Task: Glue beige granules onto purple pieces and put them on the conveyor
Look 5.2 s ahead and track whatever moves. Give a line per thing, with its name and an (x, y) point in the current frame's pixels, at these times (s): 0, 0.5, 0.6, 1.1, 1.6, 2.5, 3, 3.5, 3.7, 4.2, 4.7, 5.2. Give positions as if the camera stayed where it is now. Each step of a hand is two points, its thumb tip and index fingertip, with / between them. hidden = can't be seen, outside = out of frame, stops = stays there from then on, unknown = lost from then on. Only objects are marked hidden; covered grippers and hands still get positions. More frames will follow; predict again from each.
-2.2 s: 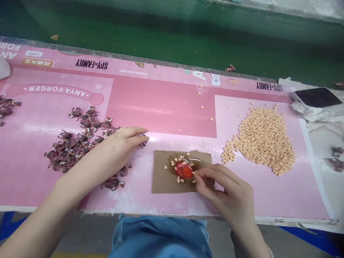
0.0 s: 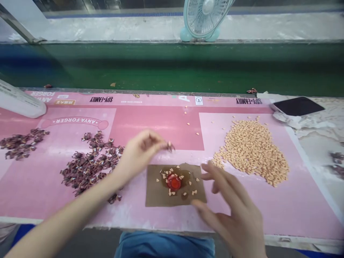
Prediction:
purple plastic piece: (170, 147) (144, 84) (147, 82) (254, 95) stops
purple plastic piece: hidden hidden hidden hidden hidden (134, 164) (134, 164) (124, 185) (144, 189) (156, 201) (154, 196) (139, 128)
beige granule: hidden hidden hidden hidden hidden (175, 208) (179, 183) (181, 184) (180, 188) (162, 202) hidden hidden
left hand: (168, 142)/(163, 145) (141, 83)/(139, 84) (140, 83)/(139, 86) (118, 155)/(126, 144) (132, 168)/(135, 159) (167, 202)/(173, 219) (130, 167)/(133, 160) (132, 177)/(137, 177) (139, 184)/(151, 178) (147, 205)/(155, 207) (152, 194)/(154, 198) (134, 129)/(127, 128)
right hand: (196, 193)/(202, 162) (251, 191)/(248, 181) (253, 186)/(246, 177) (229, 167)/(225, 172) (226, 171)/(224, 171) (179, 204)/(175, 209) (188, 183)/(182, 187) (188, 185)/(181, 187) (186, 189)/(180, 193) (172, 199)/(164, 208) (193, 197)/(182, 188) (223, 180)/(220, 181)

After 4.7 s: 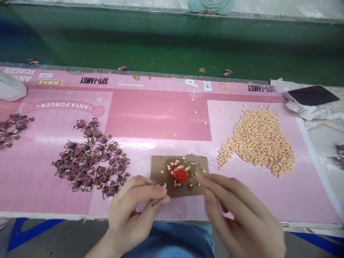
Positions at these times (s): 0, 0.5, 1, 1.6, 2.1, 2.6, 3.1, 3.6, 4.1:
purple plastic piece: (162, 191) (147, 112) (163, 60) (191, 66) stops
purple plastic piece: (123, 68) (123, 68) (126, 67) (131, 66) (167, 210) (163, 201) (159, 194) (156, 188) (168, 202)
beige granule: hidden hidden hidden hidden hidden (179, 201) (188, 175) (189, 177) (175, 201)
left hand: (159, 189)/(163, 194) (135, 116)/(127, 115) (157, 65)/(157, 66) (144, 62)/(142, 64) (192, 216)/(195, 231) (166, 193)/(179, 201) (149, 187)/(159, 184) (155, 187)/(160, 182) (168, 195)/(168, 187)
right hand: (206, 192)/(194, 182) (231, 172)/(227, 172) (232, 169)/(222, 169) (243, 179)/(238, 186) (195, 212)/(187, 227) (186, 198)/(181, 203) (197, 174)/(192, 178) (196, 178)/(191, 183) (186, 194)/(179, 205)

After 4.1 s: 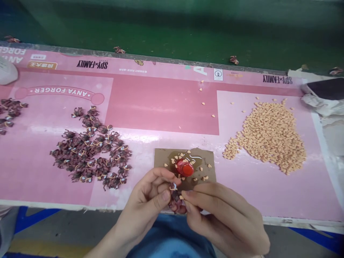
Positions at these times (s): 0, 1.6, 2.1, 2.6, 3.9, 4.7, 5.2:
purple plastic piece: (176, 199) (162, 49) outside stops
purple plastic piece: (119, 50) hidden (133, 51) (137, 158) (165, 188) (169, 190) (172, 186)
beige granule: hidden hidden hidden hidden (194, 172) (182, 192) hidden
left hand: (174, 191)/(173, 181) (155, 51)/(151, 46) (134, 62)/(134, 64) (124, 158)/(130, 153) (161, 185)/(167, 188) (161, 189)/(169, 200) (162, 190)/(174, 194)
right hand: (194, 189)/(186, 201) (256, 174)/(245, 166) (244, 161)/(233, 158) (246, 158)/(235, 162) (203, 172)/(196, 172) (191, 187)/(184, 195) (192, 198)/(176, 190)

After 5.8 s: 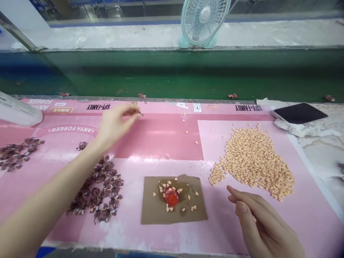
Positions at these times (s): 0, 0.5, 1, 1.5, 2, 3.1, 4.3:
purple plastic piece: (137, 111) (137, 94) (180, 95) (268, 99) stops
purple plastic piece: (142, 95) (142, 95) (152, 94) (121, 156) (159, 234) (151, 229) (154, 233)
beige granule: hidden hidden hidden hidden hidden (169, 222) (161, 227)
left hand: (137, 117)/(138, 113) (135, 92)/(134, 87) (154, 96)/(158, 95) (123, 163)/(126, 152) (161, 223)/(174, 228) (155, 217)/(163, 225) (149, 218)/(156, 220)

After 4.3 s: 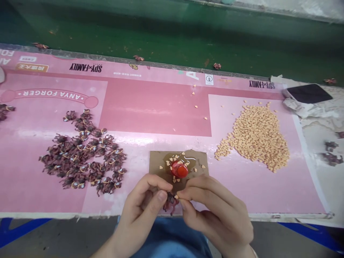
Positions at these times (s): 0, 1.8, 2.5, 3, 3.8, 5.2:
purple plastic piece: (171, 202) hidden hidden (243, 60) stops
purple plastic piece: (139, 58) (139, 58) (191, 54) (117, 160) (146, 178) hidden
left hand: (163, 189)/(168, 191) (164, 55)/(166, 55) (180, 57)/(179, 64) (118, 158)/(108, 154) (145, 174)/(138, 177) (171, 191)/(179, 197)

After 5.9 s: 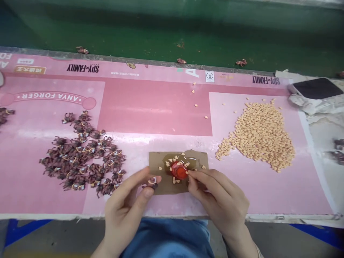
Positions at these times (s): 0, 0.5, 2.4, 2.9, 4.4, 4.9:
purple plastic piece: (152, 184) (170, 205) (163, 54) hidden hidden hidden
purple plastic piece: (182, 61) (182, 61) (233, 68) hidden hidden hidden
beige granule: (187, 173) (189, 198) hidden hidden hidden hidden
left hand: (148, 185)/(148, 171) (169, 198)/(164, 192) (239, 69)/(238, 61) (160, 47)/(156, 50) (188, 229)/(184, 221) (175, 175)/(172, 180)
right hand: (194, 172)/(182, 173) (193, 192)/(190, 202) unknown

